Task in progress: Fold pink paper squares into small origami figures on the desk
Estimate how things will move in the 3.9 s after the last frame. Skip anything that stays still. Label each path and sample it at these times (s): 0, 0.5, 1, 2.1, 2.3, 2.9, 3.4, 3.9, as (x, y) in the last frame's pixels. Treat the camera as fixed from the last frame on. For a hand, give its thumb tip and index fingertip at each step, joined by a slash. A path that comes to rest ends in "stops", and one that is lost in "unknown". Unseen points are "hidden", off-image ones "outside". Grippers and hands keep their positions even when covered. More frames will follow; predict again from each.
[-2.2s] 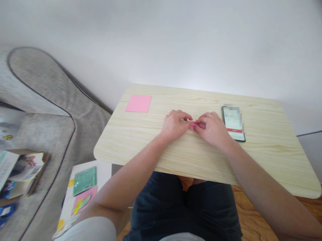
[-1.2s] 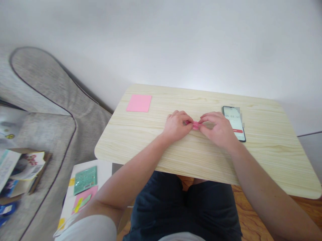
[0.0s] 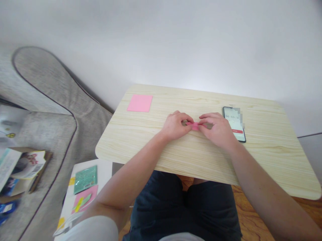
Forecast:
pink origami figure: (195, 126) (195, 126) (195, 126) (198, 127) (198, 126) (197, 126) (196, 127) (214, 122)
left hand: (191, 125)/(193, 123) (191, 125)/(193, 124) (193, 126)/(194, 124) (192, 124)/(194, 125) (190, 124)/(195, 118) (182, 127)/(189, 119) (186, 128)/(191, 123) (191, 129)/(196, 120)
right hand: (200, 125)/(199, 125) (198, 126)/(198, 127) (198, 126)/(197, 127) (206, 130)/(203, 128) (207, 129)/(203, 129) (210, 127)/(206, 123) (208, 125)/(205, 122) (227, 122)/(225, 120)

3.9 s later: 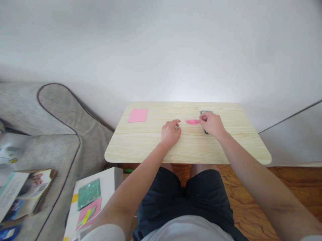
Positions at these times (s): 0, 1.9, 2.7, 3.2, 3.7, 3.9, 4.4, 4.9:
pink origami figure: (193, 122) (232, 103) stops
left hand: (178, 129)/(180, 122) (188, 126)/(189, 122) (188, 126)/(188, 122) (188, 126)/(188, 122) (187, 126)/(188, 123) (187, 127)/(188, 123) (167, 127)/(168, 123) (143, 120)/(141, 118)
right hand: (201, 120)/(200, 119) (237, 102)/(240, 100) stops

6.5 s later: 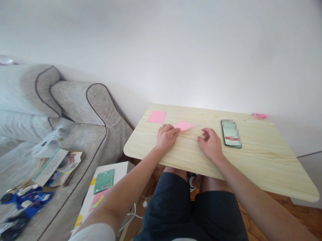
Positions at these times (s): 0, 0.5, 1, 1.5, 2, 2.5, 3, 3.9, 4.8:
pink paper square: (183, 127) (193, 135) (194, 138) (198, 146) (195, 145) (198, 145) (198, 146) (199, 147) (201, 147)
left hand: (178, 131)/(179, 130) (190, 140)/(192, 140) (188, 142)/(190, 140) (190, 148)/(191, 146) (189, 146)/(187, 140) (193, 148)/(191, 141) (191, 148)/(190, 139) (191, 149)/(190, 142) (192, 146)/(192, 140)
right hand: (200, 137)/(202, 131) (200, 144)/(199, 143) (201, 146)/(200, 145) (205, 149)/(204, 145) (202, 144)/(200, 140) (203, 145)/(202, 140) (204, 143)/(202, 137) (207, 147)/(205, 138) (208, 148)/(208, 138)

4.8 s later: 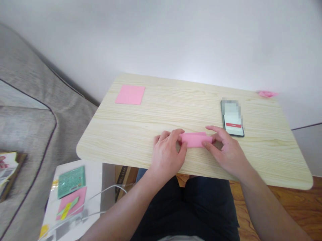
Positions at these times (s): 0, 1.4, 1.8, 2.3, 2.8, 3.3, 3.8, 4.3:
left hand: (184, 142)/(185, 132) (182, 141)/(183, 131) (183, 141)/(184, 132) (182, 140)/(184, 133) (183, 140)/(183, 135) (185, 141)/(185, 140) stops
right hand: (206, 143)/(206, 128) (205, 137)/(203, 126) (205, 138)/(204, 129) (203, 137)/(202, 134) (203, 138)/(202, 136) stops

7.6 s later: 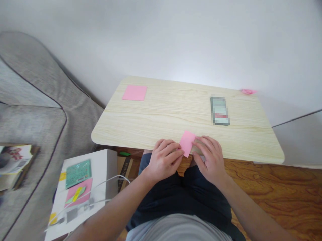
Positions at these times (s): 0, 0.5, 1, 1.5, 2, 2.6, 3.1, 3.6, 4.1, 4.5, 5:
pink paper square: (187, 143) (189, 139) (189, 136) stops
left hand: (181, 155)/(185, 154) (188, 147)/(188, 140) (185, 138)/(186, 129) (185, 136)/(183, 130) (184, 134)/(181, 131) (184, 133)/(181, 131) (186, 134)/(185, 131) (187, 134)/(185, 130) (186, 136)/(185, 131) stops
right hand: (196, 154)/(193, 143) (196, 149)/(192, 147) (194, 138)/(195, 139) (193, 136)/(194, 136) (192, 133)/(193, 135) (192, 133)/(194, 135) (193, 132)/(195, 130) (192, 134)/(194, 135) (195, 139)/(193, 136) (190, 147)/(190, 139) (195, 150)/(194, 140)

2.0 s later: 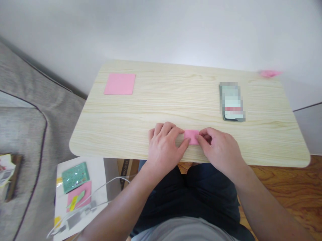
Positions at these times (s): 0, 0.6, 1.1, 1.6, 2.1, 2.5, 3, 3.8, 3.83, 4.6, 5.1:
left hand: (188, 139)/(183, 134) (188, 138)/(183, 135) (191, 139)/(189, 134) (191, 139)/(189, 133) (191, 142)/(189, 133) (190, 143)/(189, 134) (189, 144)/(189, 135) (190, 145)/(190, 134) (189, 145)/(190, 134) (189, 144)/(190, 133) (189, 140)/(189, 128)
right hand: (198, 136)/(199, 137) (197, 136)/(200, 138) (199, 135)/(201, 131) (198, 138)/(200, 138) (202, 144)/(199, 140) (196, 155)/(195, 145) (202, 158)/(201, 146) (195, 153)/(200, 134) (196, 152)/(199, 134) (201, 143)/(201, 130) (199, 141)/(199, 135)

